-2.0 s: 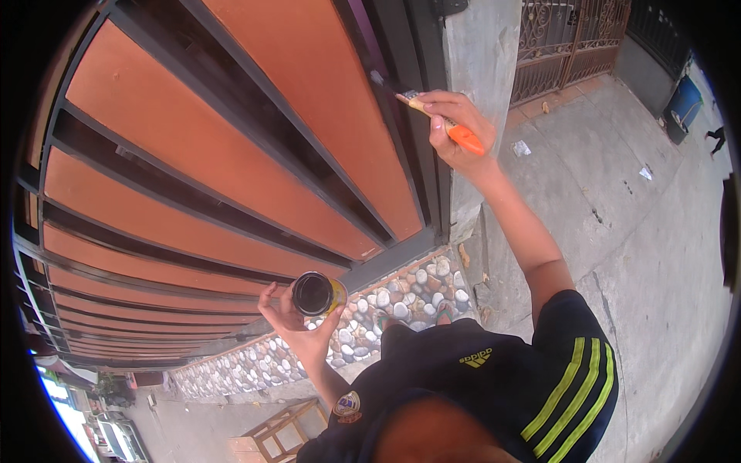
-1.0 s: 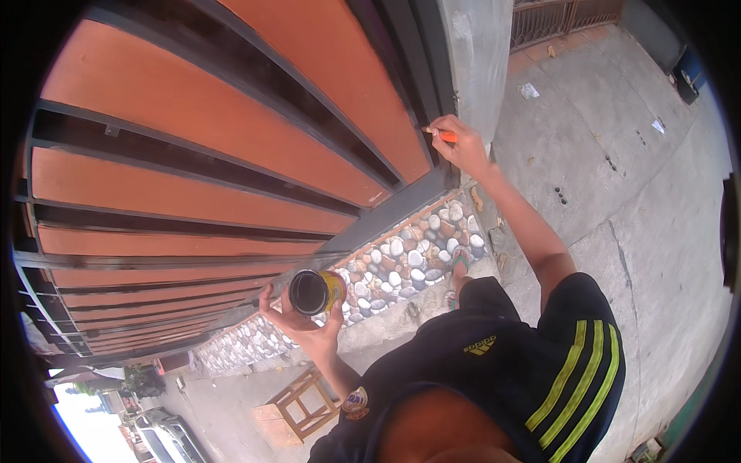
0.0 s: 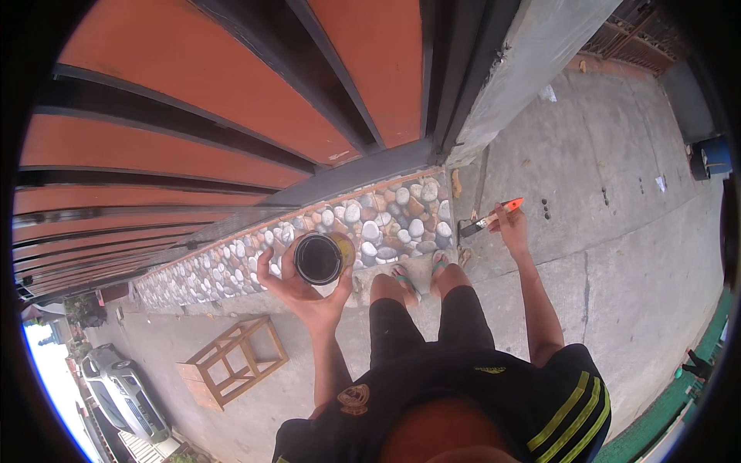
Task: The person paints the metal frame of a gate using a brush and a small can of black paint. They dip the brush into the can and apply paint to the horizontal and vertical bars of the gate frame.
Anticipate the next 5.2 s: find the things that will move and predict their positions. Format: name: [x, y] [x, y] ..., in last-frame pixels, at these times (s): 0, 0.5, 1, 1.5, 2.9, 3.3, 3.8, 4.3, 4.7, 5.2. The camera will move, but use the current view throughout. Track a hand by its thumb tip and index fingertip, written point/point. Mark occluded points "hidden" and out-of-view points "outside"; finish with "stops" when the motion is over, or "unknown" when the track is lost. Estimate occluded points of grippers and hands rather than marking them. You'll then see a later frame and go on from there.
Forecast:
paintbrush with orange-tipped wooden handle: [491, 218] [497, 166] [448, 196] [421, 210] [443, 210] [446, 200] [460, 181] [480, 137] [472, 104] [465, 101]
small yellow can of black paint: [322, 258] [363, 201] [388, 201] [403, 212] [404, 204] [403, 199] [400, 199] [382, 213] stops
left hand: [348, 269]/[267, 247] [376, 209]/[332, 192] [397, 211]/[361, 188] [413, 221]/[377, 195] [415, 213]/[380, 190] [412, 208]/[376, 187] [411, 208]/[373, 187] [395, 221]/[357, 205] [391, 220]/[353, 206] [389, 220]/[352, 207]
right hand: [497, 205]/[494, 210] [508, 160]/[512, 151] [457, 200]/[488, 170] [419, 215]/[440, 174] [460, 216]/[469, 188] [462, 203]/[470, 178] [477, 185]/[483, 169] [480, 140]/[489, 135] [458, 99]/[471, 97] [456, 97]/[467, 96]

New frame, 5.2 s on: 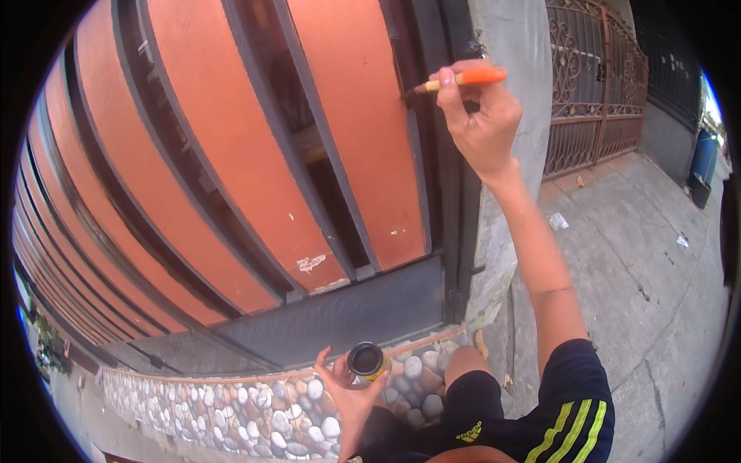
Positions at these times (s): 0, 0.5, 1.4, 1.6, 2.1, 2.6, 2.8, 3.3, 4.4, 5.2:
paintbrush with orange-tipped wooden handle: [449, 82] [454, 99] [449, 166] [463, 154] [454, 144] [453, 212] [462, 181] [453, 245] [457, 245] [461, 235]
small yellow can of black paint: [366, 361] [365, 366] [368, 369] [368, 371] [372, 374] [371, 379] [372, 380] [371, 388] [374, 400] [377, 399]
left hand: [385, 372]/[329, 348] [384, 375]/[326, 352] [388, 379]/[330, 353] [388, 382]/[329, 355] [390, 386]/[331, 359] [392, 389]/[332, 362] [393, 391]/[332, 365] [392, 398]/[328, 371] [394, 409]/[329, 384] [397, 408]/[331, 382]
right hand: [435, 74]/[449, 77] [448, 91]/[455, 91] [439, 155]/[450, 151] [447, 151]/[457, 146] [443, 136]/[452, 138] [448, 201]/[453, 201] [450, 179]/[456, 174] [445, 240]/[450, 237] [450, 241]/[454, 238] [463, 234]/[467, 230]

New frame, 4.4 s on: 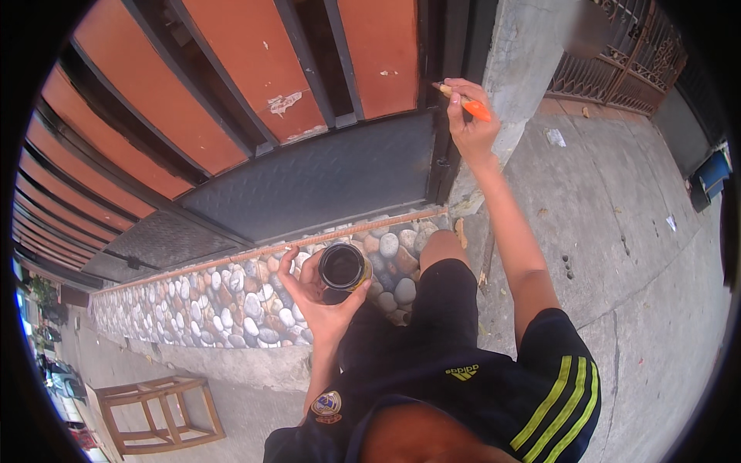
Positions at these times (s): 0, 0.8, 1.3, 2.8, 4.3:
paintbrush with orange-tipped wooden handle: [456, 98] [463, 86] [482, 37] [463, 94] [454, 106]
right hand: [448, 93]/[454, 90] [466, 84]/[471, 81] [472, 34]/[474, 30] [456, 84]/[461, 84] [444, 100]/[449, 99]

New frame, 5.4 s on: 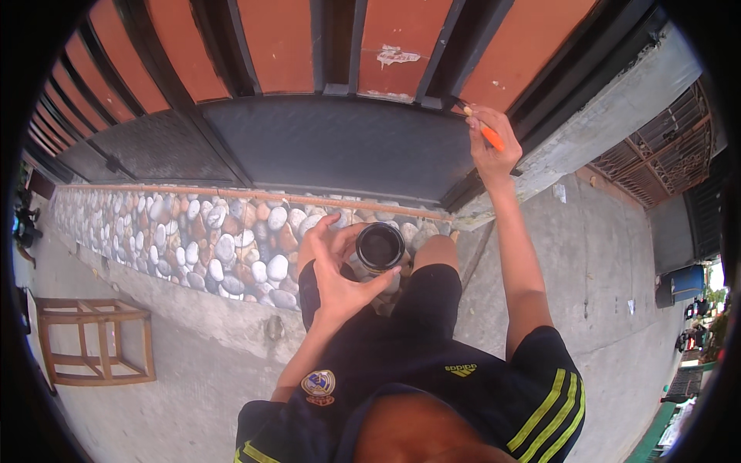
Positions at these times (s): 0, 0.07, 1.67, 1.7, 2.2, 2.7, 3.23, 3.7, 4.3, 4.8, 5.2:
paintbrush with orange-tipped wooden handle: [476, 122] [480, 119] [486, 103] [490, 98] [467, 142] [487, 114] [490, 112] [488, 115] [504, 126] [508, 118] [499, 93]
right hand: [462, 118]/[471, 115] [470, 116]/[479, 113] [477, 98]/[483, 94] [480, 93]/[486, 89] [454, 136]/[463, 129] [472, 118]/[483, 108] [480, 107]/[487, 102] [477, 111]/[480, 109] [505, 121]/[502, 114] [512, 114]/[510, 106] [495, 89]/[494, 85]

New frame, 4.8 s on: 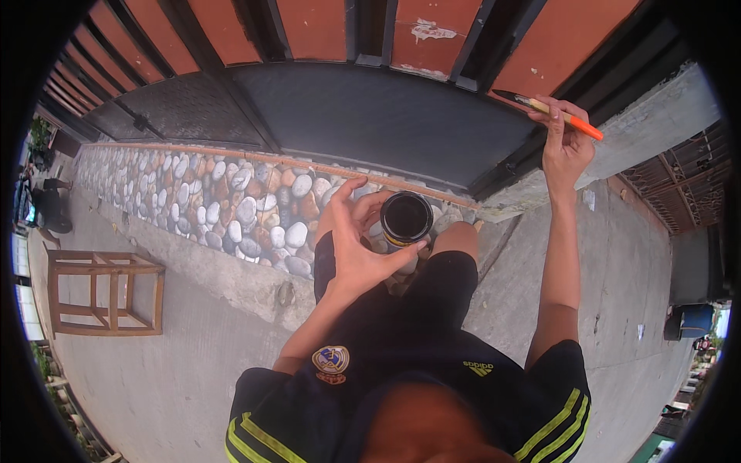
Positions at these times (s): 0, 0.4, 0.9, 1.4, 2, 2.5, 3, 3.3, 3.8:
paintbrush with orange-tipped wooden handle: [548, 111] [540, 84] [582, 52] [588, 33] [620, 10] [614, 6] [608, 4] hidden hidden
right hand: [552, 108]/[551, 99] [536, 79]/[536, 75] [569, 49]/[580, 41] [573, 28]/[579, 20] [609, 5]/outside outside outside unknown

